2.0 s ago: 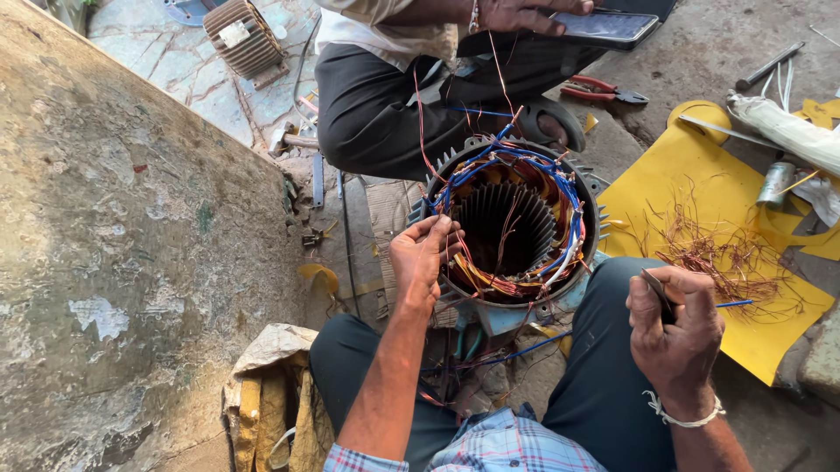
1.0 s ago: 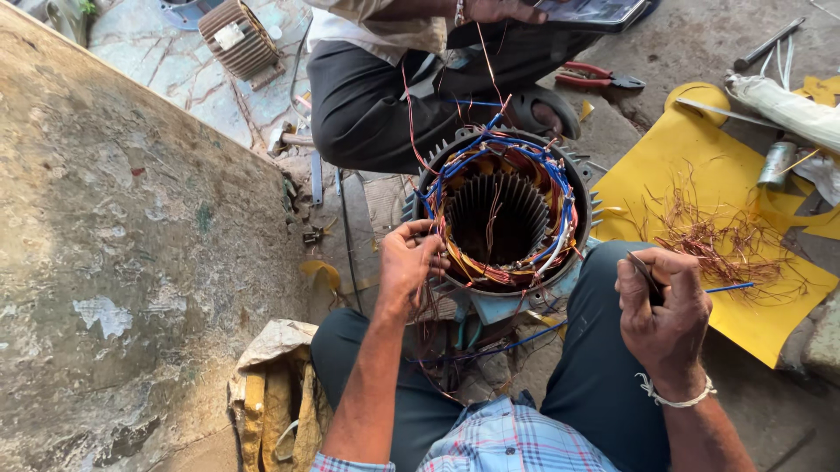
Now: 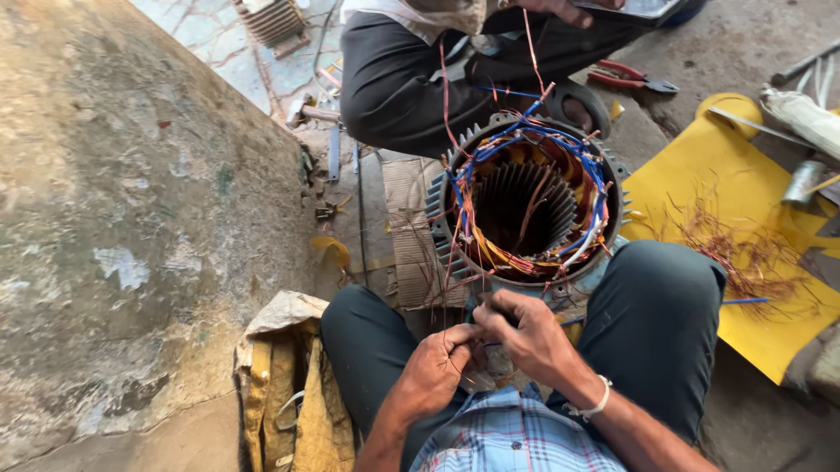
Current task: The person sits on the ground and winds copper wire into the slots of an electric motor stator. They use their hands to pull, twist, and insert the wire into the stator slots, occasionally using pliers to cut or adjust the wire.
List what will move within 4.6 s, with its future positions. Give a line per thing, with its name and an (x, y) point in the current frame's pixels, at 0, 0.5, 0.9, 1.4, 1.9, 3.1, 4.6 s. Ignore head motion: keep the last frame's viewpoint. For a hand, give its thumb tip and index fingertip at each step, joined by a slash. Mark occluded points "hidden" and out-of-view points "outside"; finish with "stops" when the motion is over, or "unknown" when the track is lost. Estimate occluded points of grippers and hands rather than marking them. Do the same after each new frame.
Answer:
small flat metal scraper blade: (500, 311) (588, 246) (553, 283) (564, 274) (528, 307) (552, 278) hidden
thin copper lead wire: (446, 315) (441, 307) (451, 287) hidden hidden (456, 287) (408, 276)
left hand: (471, 349)/(488, 341) (441, 357)/(455, 360) (419, 302)/(436, 294) (465, 209)/(458, 189) (441, 147)/(449, 162) (450, 323)/(463, 315) (391, 307)/(404, 313)
right hand: (481, 312)/(484, 316) (554, 253)/(541, 275) (533, 287)/(523, 301) (548, 274)/(536, 287) (517, 308)/(503, 297) (524, 276)/(513, 276) (423, 225)/(416, 218)

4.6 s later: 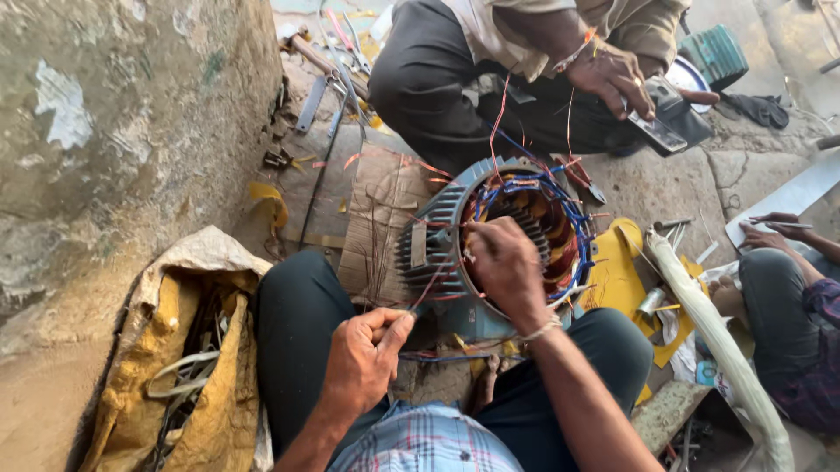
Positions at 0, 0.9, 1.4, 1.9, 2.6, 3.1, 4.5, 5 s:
small flat metal scraper blade: hidden hidden (538, 244) (455, 315) (540, 244) (491, 331) hidden hidden
thin copper lead wire: (428, 287) (441, 275) (479, 301) (445, 266) (468, 279) (477, 291) (474, 274) (481, 298)
left hand: (409, 314)/(410, 322) (415, 315)/(416, 322) (450, 346)/(456, 356) (419, 311)/(417, 317) (454, 323)/(453, 321) (447, 341)/(444, 338) (447, 335)/(452, 335) (447, 349)/(464, 330)
right hand: (471, 245)/(466, 235) (449, 294)/(442, 288) (520, 245)/(517, 234) (446, 293)/(444, 292) (526, 249)/(519, 236) (485, 320)/(473, 308) (483, 320)/(471, 306) (507, 296)/(499, 283)

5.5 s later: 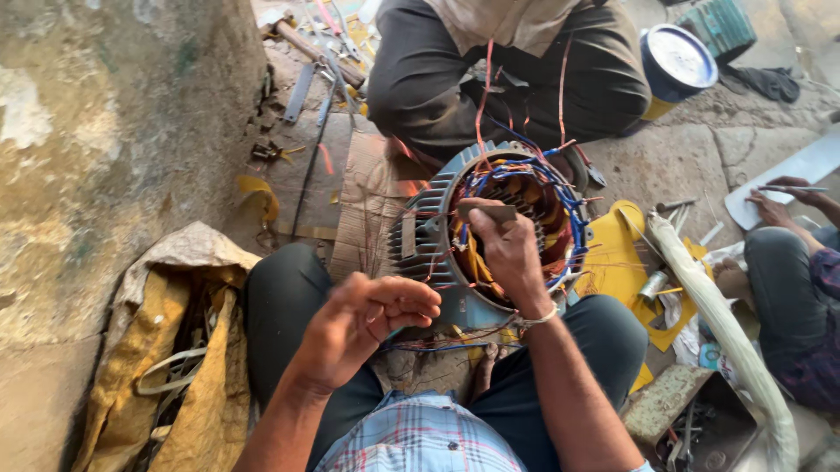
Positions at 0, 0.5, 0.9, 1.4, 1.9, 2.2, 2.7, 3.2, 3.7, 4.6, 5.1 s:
small flat metal scraper blade: (492, 214) (478, 211) (524, 213) (503, 216) (463, 303) hidden hidden hidden hidden hidden (488, 249)
thin copper lead wire: (430, 269) (422, 230) (434, 256) (475, 289) (444, 281) (431, 290) (423, 285) (427, 259) (408, 251) (420, 267) (432, 276)
left hand: (362, 275)/(424, 293) (376, 256)/(392, 235) (385, 261)/(403, 247) (488, 355)/(492, 342) (452, 349)/(456, 343) (426, 342)/(444, 327) (434, 333)/(421, 317) (423, 316)/(424, 294) (345, 279)/(359, 275) (400, 305)/(408, 301) (413, 308)/(412, 297)
right hand: (476, 214)/(465, 204) (465, 212)/(452, 203) (505, 208)/(498, 193) (490, 217)/(485, 202) (455, 314)/(444, 304) (454, 224)/(453, 216) (450, 244)/(443, 234) (428, 296)/(420, 274) (414, 278)/(406, 260) (424, 297)/(411, 284) (477, 248)/(466, 233)

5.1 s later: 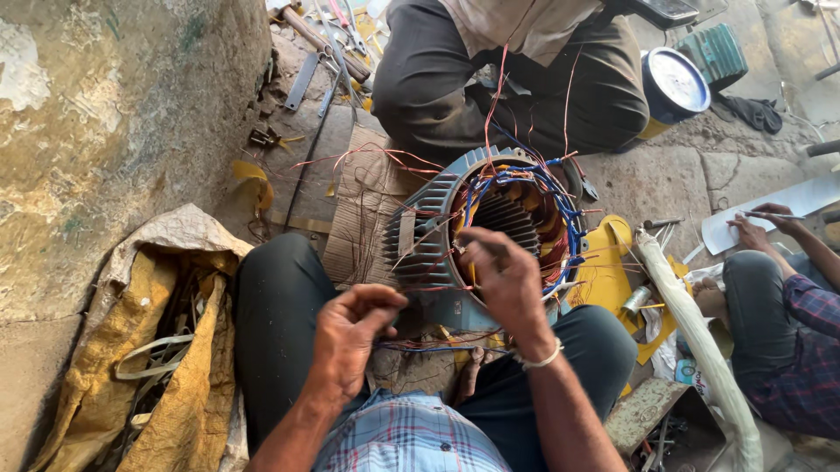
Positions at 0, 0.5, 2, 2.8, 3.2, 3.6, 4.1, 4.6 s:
small flat metal scraper blade: (483, 250) (487, 227) (444, 318) (540, 232) (519, 236) (499, 240) (516, 238) (530, 236)
thin copper lead wire: (425, 273) (461, 291) (424, 269) (489, 285) (487, 298) (470, 293) (435, 290) (443, 272)
left hand: (404, 304)/(403, 293) (464, 367)/(441, 353) (423, 324)/(412, 339) (514, 389)/(482, 368) (494, 372)/(482, 374) (478, 368)/(457, 358) (400, 314)/(403, 351) (412, 328)/(439, 308)
right hand: (472, 248)/(462, 232) (478, 231)/(472, 220) (430, 308)/(421, 285) (518, 233)/(511, 215) (487, 256)/(481, 245) (485, 244)/(480, 231) (469, 247)/(458, 229) (516, 234)/(508, 219)

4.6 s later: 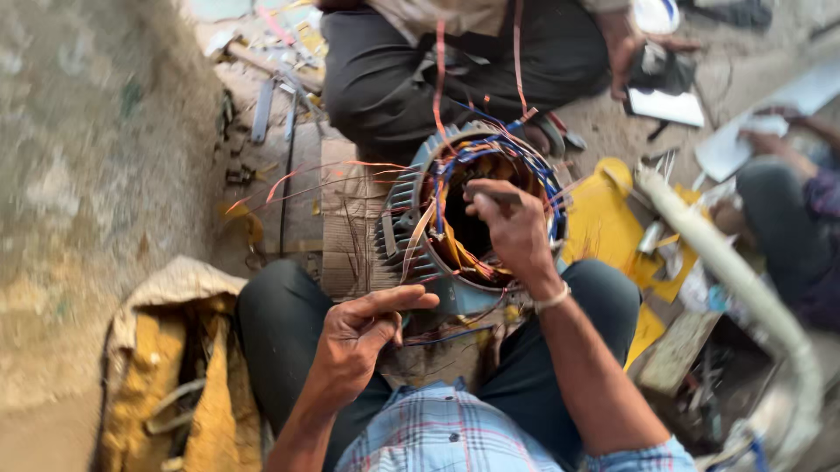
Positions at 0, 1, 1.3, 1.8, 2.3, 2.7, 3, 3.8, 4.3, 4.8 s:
small flat metal scraper blade: (496, 197) (501, 198) (504, 194) hidden hidden hidden hidden (427, 279) (497, 214) (468, 205)
thin copper lead wire: (411, 253) (419, 231) (490, 268) (476, 283) (434, 293) (426, 278) (416, 263) (412, 242) (408, 259) (494, 264)
left hand: (394, 315)/(416, 290) (425, 273)/(449, 264) (534, 333)/(527, 330) (517, 341)/(513, 345) (447, 350)/(453, 343) (420, 354)/(442, 339) (395, 306)/(410, 305) (390, 303)/(404, 309) (418, 307)/(419, 292) (493, 334)/(491, 330)
right hand: (481, 198)/(471, 185) (484, 200)/(476, 190) (485, 198)/(482, 186) (462, 240)/(457, 233) (444, 280)/(438, 274) (444, 221)/(440, 209) (434, 261)/(423, 250) (411, 284)/(399, 270) (477, 217)/(470, 203) (470, 215)/(460, 205)

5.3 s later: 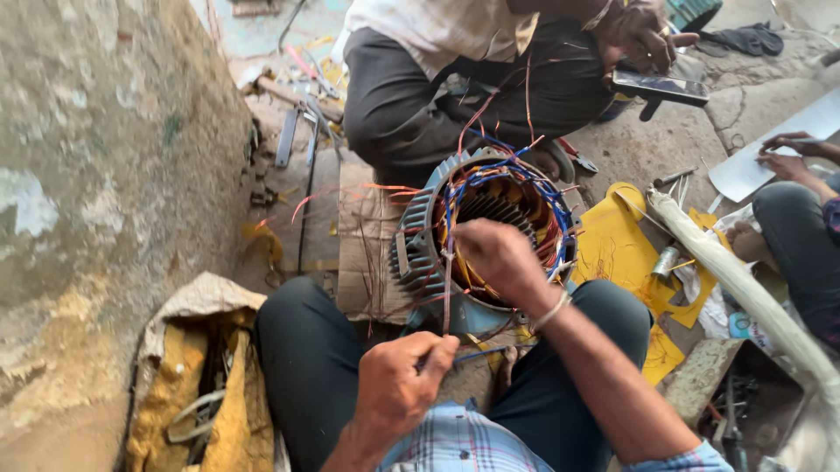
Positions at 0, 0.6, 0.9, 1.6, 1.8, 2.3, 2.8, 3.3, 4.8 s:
small flat metal scraper blade: (460, 268) (442, 321) (480, 288) (509, 266) (499, 271) (499, 270) (501, 270) (529, 243) (463, 238)
thin copper lead wire: (448, 296) (433, 285) (451, 328) (455, 299) (455, 299) (455, 299) (455, 299) hidden hidden
copper lead wire strands: (365, 187) (365, 187) (365, 187) (440, 180) (438, 181) (445, 163) (404, 166) (430, 268) (419, 289)
left hand: (440, 341)/(437, 345) (418, 344)/(422, 361) (440, 337)/(441, 329) (477, 204)/(471, 195) (479, 197)/(474, 184) (476, 191)/(475, 184) (472, 214)/(472, 204) (490, 195)/(487, 194) (406, 325)/(413, 322)
right hand: (451, 252)/(447, 239) (446, 331)/(431, 317) (471, 289)/(465, 273) (502, 274)/(503, 257) (493, 279)/(494, 263) (491, 279)/(492, 262) (491, 277)/(491, 255) (519, 248)/(516, 235) (448, 235)/(444, 223)

